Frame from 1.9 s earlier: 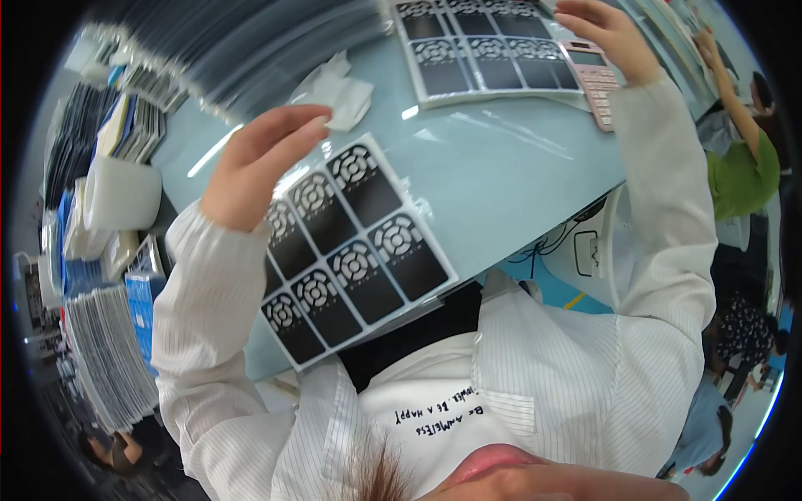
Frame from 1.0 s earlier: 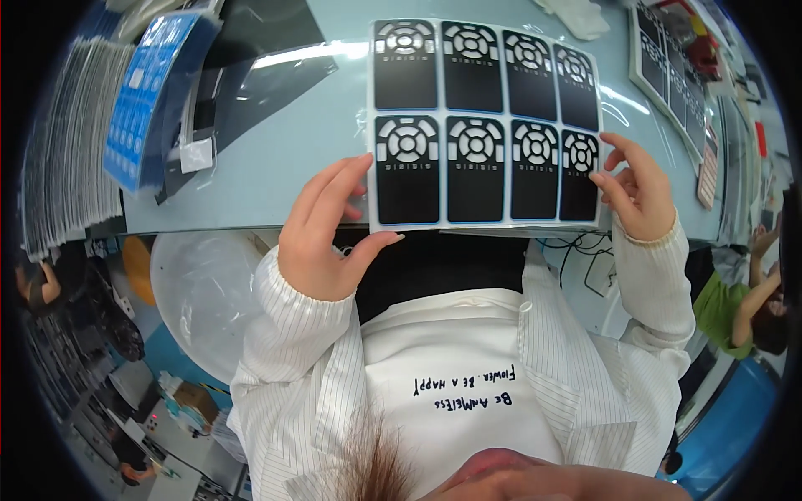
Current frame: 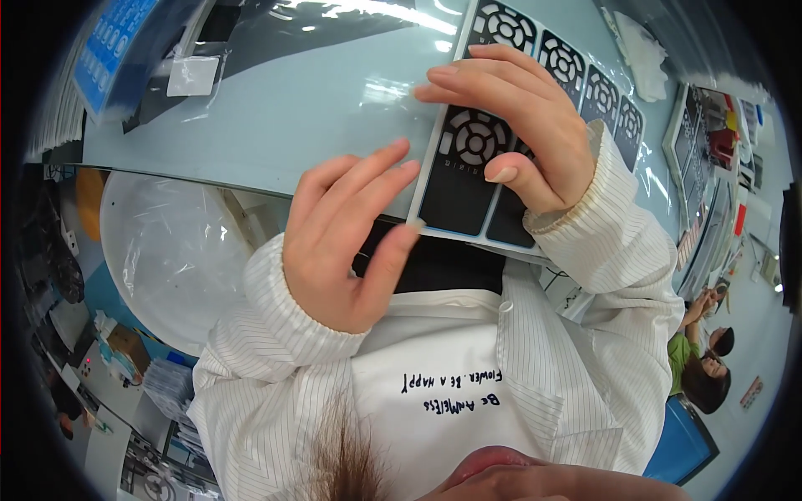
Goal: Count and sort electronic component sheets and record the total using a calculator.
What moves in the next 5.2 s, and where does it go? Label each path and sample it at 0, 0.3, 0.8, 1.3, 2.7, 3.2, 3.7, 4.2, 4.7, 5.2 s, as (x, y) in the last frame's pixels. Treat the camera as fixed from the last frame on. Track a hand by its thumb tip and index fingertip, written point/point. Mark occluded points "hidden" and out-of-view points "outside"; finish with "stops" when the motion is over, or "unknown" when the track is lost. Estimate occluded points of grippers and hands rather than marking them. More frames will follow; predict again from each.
stack of black keypad panel sheets: (541, 123) (539, 131) (535, 126) (536, 125) (542, 135) (538, 138) (538, 137) (539, 142) stops
left hand: (404, 233)/(414, 175) (357, 228)/(403, 178) (372, 252)/(417, 189) (383, 258)/(434, 208) (402, 282)/(448, 238) (392, 270)/(430, 223) (390, 250)/(423, 213) (406, 276)/(451, 241) (397, 255)/(428, 219) (399, 242)/(427, 202)
right hand: (491, 197)/(443, 76) (491, 195)/(453, 79) (481, 223)/(442, 108) (483, 234)/(438, 123) (516, 266)/(455, 113) (524, 279)/(462, 119) (535, 286)/(475, 122) (517, 288)/(466, 130) (544, 276)/(481, 127) (729, 227)/(684, 112)

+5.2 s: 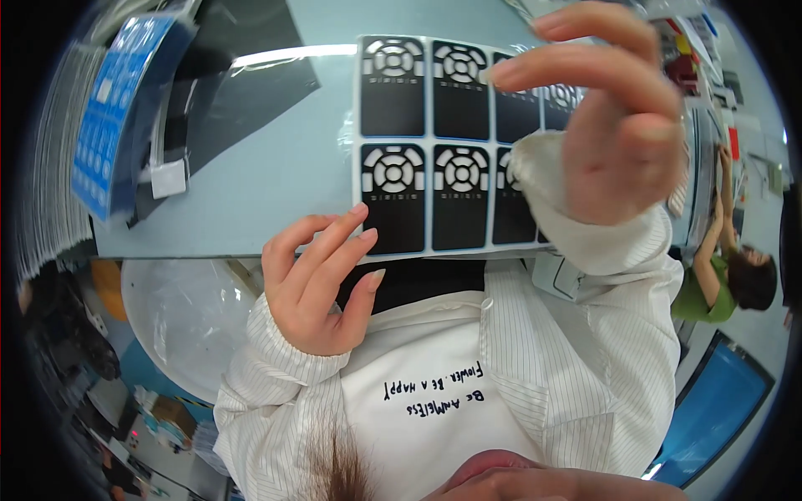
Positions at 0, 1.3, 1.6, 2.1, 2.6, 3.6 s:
white paper sheet: hidden (686, 29) (684, 13) (678, 4) (669, 2) (719, 52)
left hand: (363, 269)/(371, 231) (391, 208)/(419, 193) (338, 172)/(363, 158) (330, 144)/(349, 131) (321, 142)/(340, 134) (392, 116)/(411, 107)
right hand: (654, 162)/(559, 61) (690, 64)/(689, 52) (698, 50)/(700, 36) (685, 33)/(683, 28) (686, 34)/(685, 32) unknown

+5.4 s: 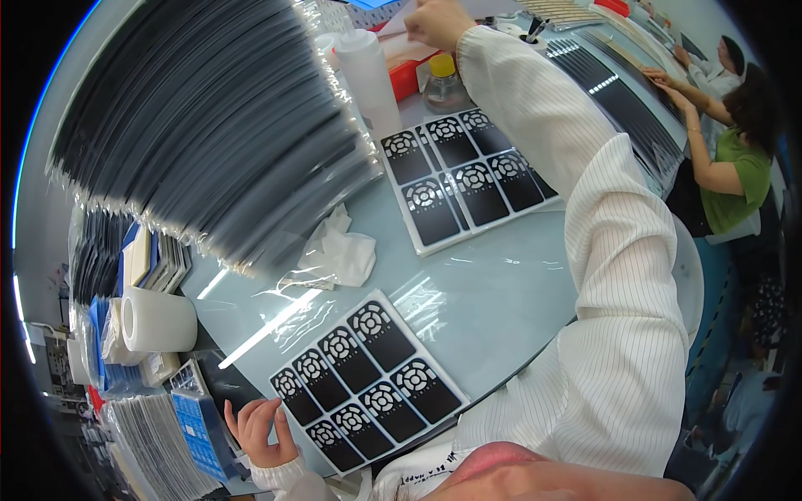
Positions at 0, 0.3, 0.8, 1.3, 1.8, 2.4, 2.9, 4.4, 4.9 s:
translucent white film sheet: hidden hidden hidden hidden hidden (438, 16) (424, 24) (423, 31) (374, 133)
white paper sheet: (399, 23) (422, 7) (438, 4) (440, 1) (400, 13) hidden hidden hidden hidden
left hand: (276, 411)/(279, 406) (280, 409)/(283, 403) (278, 409)/(280, 403) (276, 408)/(278, 401) (277, 411)/(276, 403) (283, 410)/(281, 398) (284, 417)/(282, 407) (298, 410)/(291, 398) (288, 428)/(278, 412)
right hand: (412, 37)/(416, 32) (418, 29)/(417, 16) (438, 38)/(428, 29) (433, 35)/(433, 29) (416, 5)/(420, 2) outside outside outside outside

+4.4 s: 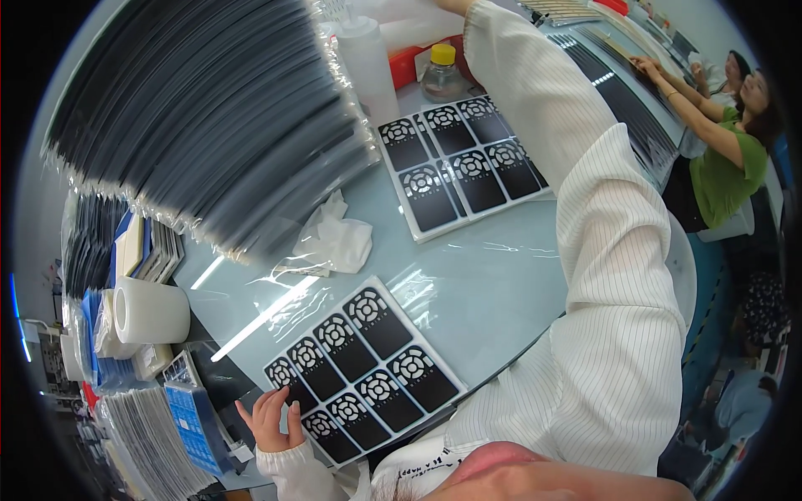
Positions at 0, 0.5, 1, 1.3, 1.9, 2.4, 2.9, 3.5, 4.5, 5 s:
translucent white film sheet: (414, 25) (366, 123) (288, 421) (270, 424) (309, 447) (332, 395) (352, 388) (361, 385) stops
left hand: (293, 405)/(286, 393) (284, 423)/(273, 407) (303, 491)/(279, 367) (293, 468)/(267, 415) outside/(294, 477) (303, 446)/(288, 408) (316, 424)/(252, 392) (322, 422)/(285, 399) (322, 429)/(302, 404) (329, 433)/(298, 404)
right hand: outside outside (342, 441)/(323, 401) (338, 410)/(289, 340) (392, 396)/(339, 380) (423, 374)/(410, 341) (438, 360)/(424, 300) (444, 350)/(432, 303) (446, 346)/(435, 304) (445, 348)/(430, 331)

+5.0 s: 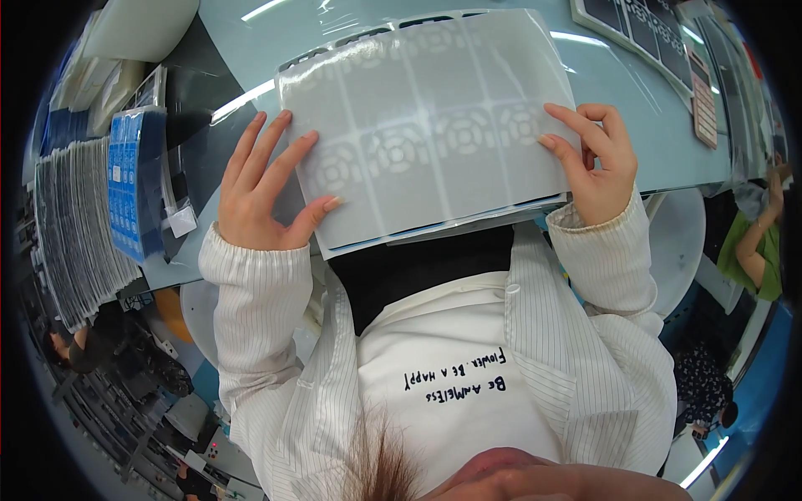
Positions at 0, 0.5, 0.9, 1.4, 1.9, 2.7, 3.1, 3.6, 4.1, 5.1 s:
translucent white film sheet: (429, 125) (426, 128) (427, 125) (427, 122) (423, 117) (450, 107) (595, 67) (724, 110) (670, 74) hidden
right hand: (550, 143)/(553, 109) (551, 140)/(553, 111) (552, 138)/(553, 110) (551, 143)/(552, 113) (546, 144)/(548, 117) (554, 143)/(571, 102) (674, 143)/(681, 110) (740, 174)/(746, 157) (725, 161)/(732, 139) unknown

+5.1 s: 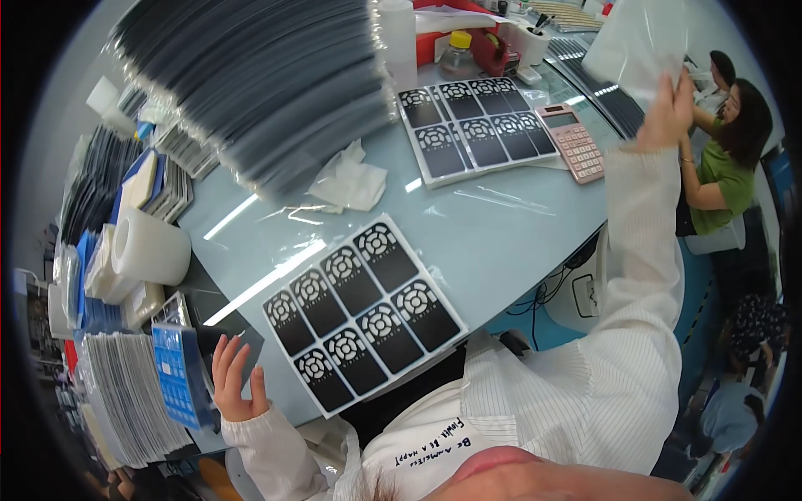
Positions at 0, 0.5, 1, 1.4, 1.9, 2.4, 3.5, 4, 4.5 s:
translucent white film sheet: (637, 44) (448, 3) hidden hidden hidden hidden hidden hidden hidden
pink calculator: (573, 143) (573, 143) (573, 143) (573, 143) (573, 143) (573, 143) (573, 143) (571, 134) (596, 134)
left hand: (255, 367)/(246, 348) (264, 365)/(251, 344) (281, 369)/(262, 351) (309, 376)/(290, 355) (315, 385)/(298, 361) (321, 387)/(304, 363) (302, 384)/(291, 362) (285, 381)/(273, 361) (284, 377)/(271, 359)
right hand: (661, 69)/(667, 57) (476, 7)/(476, 2) (495, 59)/(487, 52) (507, 199)/(501, 199) (502, 265)/(490, 250) (460, 333)/(451, 284) (542, 217)/(558, 184) (566, 167)/(603, 135) (590, 159)/(620, 141)

